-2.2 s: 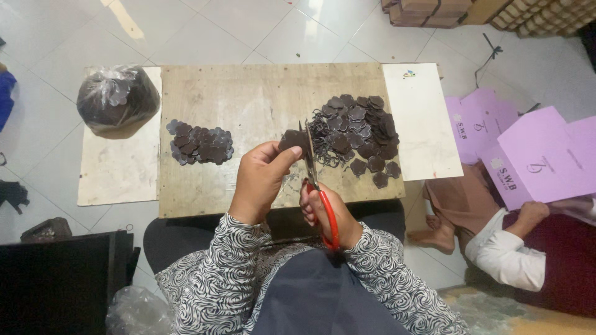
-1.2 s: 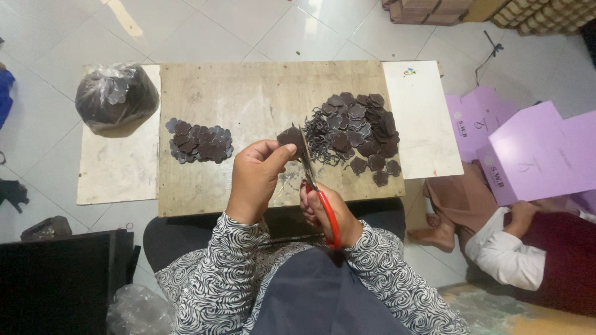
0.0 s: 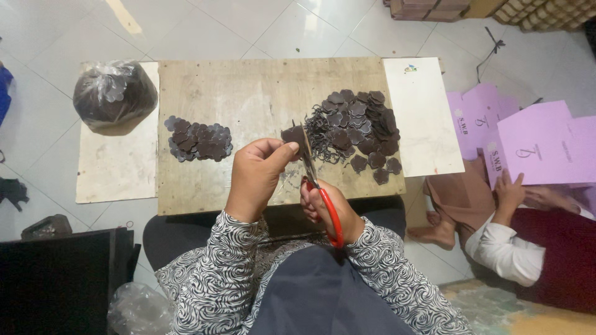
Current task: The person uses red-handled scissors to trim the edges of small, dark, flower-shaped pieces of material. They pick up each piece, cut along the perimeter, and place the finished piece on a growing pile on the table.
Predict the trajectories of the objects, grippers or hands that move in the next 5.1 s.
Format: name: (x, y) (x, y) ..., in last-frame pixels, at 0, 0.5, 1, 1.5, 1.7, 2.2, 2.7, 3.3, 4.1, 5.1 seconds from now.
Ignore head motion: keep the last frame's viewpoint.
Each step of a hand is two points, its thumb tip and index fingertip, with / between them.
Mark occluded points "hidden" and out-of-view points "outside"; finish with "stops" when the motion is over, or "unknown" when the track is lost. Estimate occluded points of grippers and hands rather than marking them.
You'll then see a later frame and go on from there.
dark flower-shaped piece: (294, 139) (296, 139) (296, 141) (293, 143) (296, 143) (298, 148) (301, 154) stops
left hand: (292, 146)/(294, 152) (293, 146)/(294, 152) (295, 150)/(294, 155) (293, 148)/(294, 147) (294, 150)/(295, 148) (299, 154)/(300, 152) (301, 160)/(304, 158) (296, 155)/(301, 152) (304, 159)/(305, 159) (296, 154)/(298, 156)
right hand: (314, 190)/(309, 204) (314, 191)/(307, 204) (314, 192)/(308, 206) (311, 195)/(305, 206) (311, 196)/(302, 204) (316, 194)/(303, 201) (319, 196)/(298, 199) (318, 199)/(294, 202) (320, 192)/(303, 201) (316, 190)/(308, 202)

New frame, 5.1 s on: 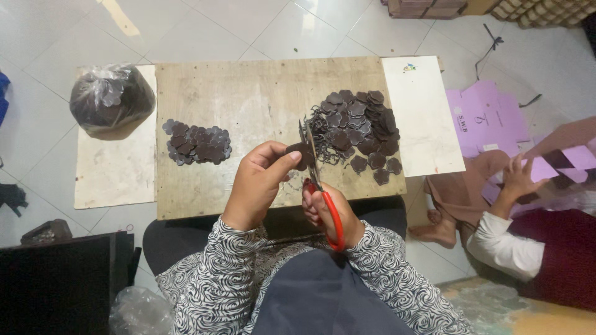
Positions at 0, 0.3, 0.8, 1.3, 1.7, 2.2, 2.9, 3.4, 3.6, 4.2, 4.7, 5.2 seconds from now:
red-handled scissors: (315, 182) (313, 183) (310, 183) (309, 184) (307, 185) (311, 183) (312, 181) (303, 191) (304, 193) (304, 192) stops
dark flower-shaped piece: (299, 155) (294, 155) (288, 154) (283, 151) (281, 147) (289, 152) (284, 147) (283, 157) (283, 158) (282, 157) (292, 151) (289, 152)
left hand: (295, 156)/(297, 158) (290, 154)/(291, 156) (285, 151)/(287, 153) (280, 147)/(284, 149) (283, 149)/(284, 151) (292, 155)/(290, 159) (286, 151)/(291, 150) (285, 162)/(288, 163) (286, 165)/(288, 167) (285, 163)/(287, 164) (294, 160)/(296, 158) (292, 159)/(294, 164)
right hand: (316, 192)/(308, 204) (313, 193)/(308, 206) (309, 191)/(306, 206) (306, 191)/(306, 208) (305, 193)/(302, 206) (312, 190)/(306, 205) (312, 190)/(308, 204) (306, 205)/(297, 212) (307, 206)/(298, 212) (308, 202)/(304, 216) (313, 195)/(305, 209) (310, 201)/(301, 211)

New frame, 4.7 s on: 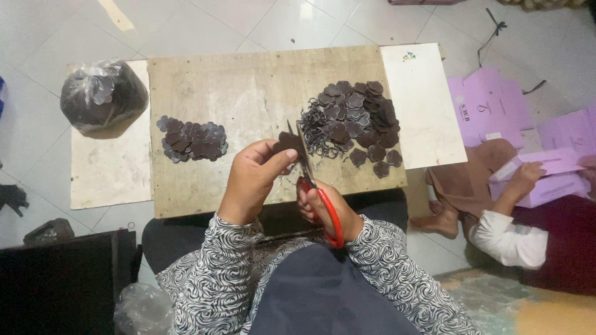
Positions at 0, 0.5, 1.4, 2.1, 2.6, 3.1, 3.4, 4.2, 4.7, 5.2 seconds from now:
dark flower-shaped piece: (289, 145) (286, 146) (286, 145) (282, 144) (280, 143) (283, 149) (283, 147) (293, 154) stops
left hand: (291, 154)/(294, 152) (290, 153)/(292, 158) (290, 151)/(293, 157) (283, 151)/(289, 157) (279, 149)/(286, 157) (284, 155)/(283, 166) (285, 155)/(284, 164) (290, 156)/(291, 155) (295, 160)/(298, 161) (297, 159)/(296, 163)

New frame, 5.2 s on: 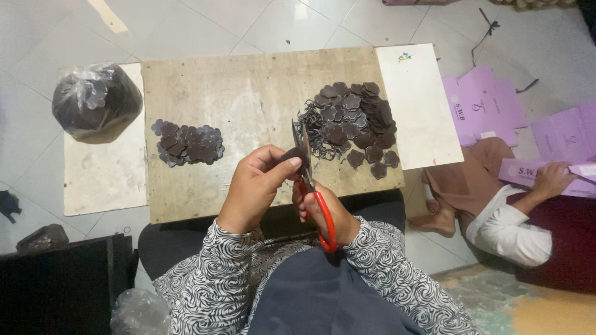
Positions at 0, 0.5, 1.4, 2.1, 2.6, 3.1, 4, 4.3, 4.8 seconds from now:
dark flower-shaped piece: (294, 158) (293, 162) (293, 161) (289, 159) (281, 157) (283, 162) (277, 158) (274, 158) (273, 152)
left hand: (295, 162)/(294, 166) (289, 157)/(290, 155) (292, 156)/(292, 155) (286, 154)/(287, 154) (276, 151)/(276, 149) (282, 155)/(286, 158) (279, 153)/(281, 155) (275, 153)/(277, 155) (276, 156)/(271, 148)

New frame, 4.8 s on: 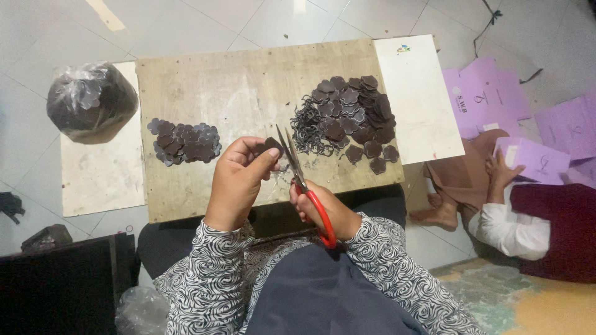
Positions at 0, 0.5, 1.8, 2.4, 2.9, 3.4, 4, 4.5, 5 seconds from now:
left hand: (274, 152)/(269, 145) (279, 154)/(277, 149) (274, 150)/(267, 134) (271, 149)/(261, 132) (278, 154)/(267, 136) (275, 154)/(262, 135) (272, 152)/(257, 132) (279, 155)/(265, 136) (278, 153)/(265, 135)

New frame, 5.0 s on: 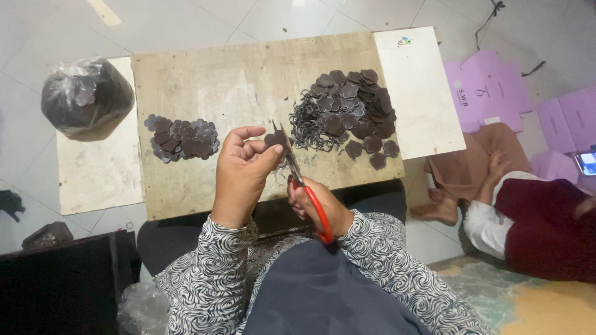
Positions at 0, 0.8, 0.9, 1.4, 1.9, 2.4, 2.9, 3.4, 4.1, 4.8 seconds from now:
red-handled scissors: (298, 180) (276, 186) (276, 186) (297, 185) stops
dark flower-shaped piece: (276, 141) (255, 147) (255, 147) (279, 149) (281, 153) (279, 153) (281, 157) (282, 159) (280, 160) (286, 166)
left hand: (276, 149)/(264, 131) (253, 150)/(249, 142) (252, 149)/(248, 144) (278, 154)/(275, 149) (283, 157)/(281, 154) (282, 154)/(281, 153) (281, 159)/(281, 157) (282, 160)/(283, 160) (281, 160)/(281, 160) (287, 163)/(285, 163)
right hand: (298, 189)/(296, 203) (270, 199)/(267, 204) (271, 199)/(268, 204) (295, 198)/(286, 202) (301, 200)/(291, 203) (301, 198)/(286, 199) (303, 199)/(286, 201) (305, 199)/(287, 203) (305, 199)/(287, 203) (302, 192)/(295, 204)

